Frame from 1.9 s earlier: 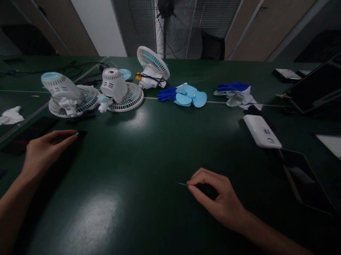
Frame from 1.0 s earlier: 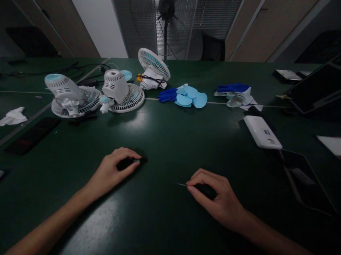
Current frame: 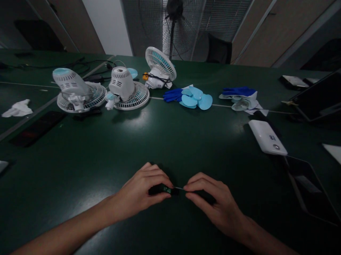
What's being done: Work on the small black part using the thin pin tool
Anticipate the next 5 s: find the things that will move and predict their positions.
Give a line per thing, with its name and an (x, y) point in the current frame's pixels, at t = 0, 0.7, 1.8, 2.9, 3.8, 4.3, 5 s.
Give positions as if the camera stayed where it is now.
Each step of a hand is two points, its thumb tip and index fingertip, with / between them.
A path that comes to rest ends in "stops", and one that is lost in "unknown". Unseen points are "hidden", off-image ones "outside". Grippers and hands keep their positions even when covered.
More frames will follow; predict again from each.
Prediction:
small black plastic housing: (173, 191) (141, 148) (81, 128) (81, 128) (81, 128) (85, 128) (86, 128)
tiny green circuit board: (167, 190) hidden hidden (72, 125) hidden hidden hidden
left hand: (170, 198)/(174, 191) (135, 152)/(140, 147) (76, 130)/(71, 123) (71, 130)/(66, 124) (83, 129)/(78, 126) (84, 129)/(80, 126) (86, 130)/(82, 128)

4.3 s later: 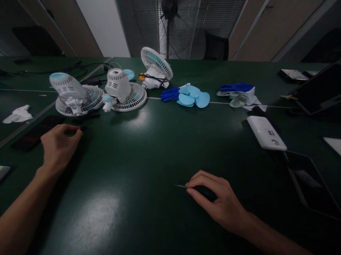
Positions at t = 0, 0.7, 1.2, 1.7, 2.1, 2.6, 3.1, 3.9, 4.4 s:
thin screwdriver with dark handle: (198, 190) (198, 190) (199, 189) (196, 196) (196, 197) (195, 197) (200, 188) stops
small black plastic housing: (83, 131) (84, 131) (165, 181) (170, 191) (170, 192) (170, 191) (170, 191) (90, 134) (89, 134)
tiny green circuit board: hidden hidden (163, 181) (166, 187) (168, 191) (167, 187) (174, 178) (89, 129) hidden
left hand: (83, 132)/(79, 129) (85, 133)/(80, 131) (158, 185)/(162, 185) (165, 198)/(169, 198) (166, 199)/(172, 192) (167, 198)/(170, 192) (166, 199)/(170, 192) (89, 141)/(89, 132) (85, 134)/(87, 129)
right hand: (191, 190)/(187, 190) (191, 191)/(186, 190) (192, 190)/(187, 189) (191, 196)/(187, 197) (190, 198)/(185, 198) (188, 200)/(184, 198) (192, 188)/(189, 189) stops

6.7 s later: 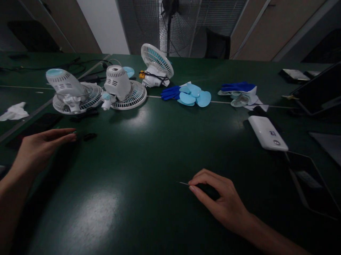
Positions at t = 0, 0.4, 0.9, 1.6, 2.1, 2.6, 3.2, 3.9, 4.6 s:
small black plastic housing: (90, 137) (90, 137) (90, 137) (90, 137) (90, 137) (90, 137) (94, 134) (97, 134) (175, 201)
tiny green circuit board: (76, 132) (75, 131) (85, 133) (88, 134) (88, 135) (89, 134) hidden hidden hidden

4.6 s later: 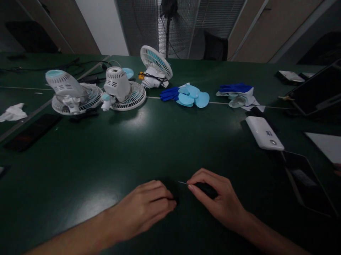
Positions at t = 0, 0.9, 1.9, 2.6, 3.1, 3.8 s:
thin screwdriver with dark handle: (200, 188) (196, 195) (191, 196) (190, 197) (191, 193) (192, 195)
small black plastic housing: (175, 200) (171, 191) (170, 191) (171, 192) (171, 192) (83, 135)
left hand: (166, 207)/(175, 205) (168, 193)/(173, 189) (168, 195)/(172, 190) (169, 197)/(174, 191) (168, 198)/(169, 192) (82, 139)/(78, 133)
right hand: (192, 187)/(189, 188) (189, 196)/(185, 197) (185, 199)/(179, 193) (182, 199)/(178, 197) (184, 195)/(181, 193) (187, 197)/(182, 194)

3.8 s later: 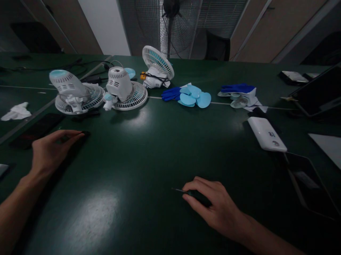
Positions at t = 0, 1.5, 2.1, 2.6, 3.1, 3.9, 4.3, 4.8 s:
tiny green circuit board: hidden hidden hidden hidden (76, 132) (78, 134) (80, 135) (83, 137)
left hand: (85, 138)/(81, 132) (71, 135)/(69, 126) (65, 132)/(60, 127) (70, 134)/(61, 129) (79, 138)/(74, 134) (81, 139)/(74, 135) (78, 140)/(73, 136) (81, 142)/(80, 135)

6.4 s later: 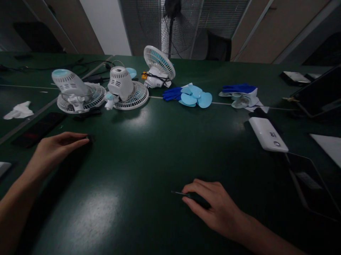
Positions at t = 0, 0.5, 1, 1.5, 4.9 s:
small black plastic housing: (90, 139) (89, 138) (89, 137) (119, 145) (96, 132)
tiny green circuit board: (87, 137) (96, 140) (106, 142) (116, 145) hidden
left hand: (88, 142)/(85, 137) (89, 139)/(85, 136) (89, 139)/(86, 135) (118, 151)/(115, 143) (85, 135)/(87, 131)

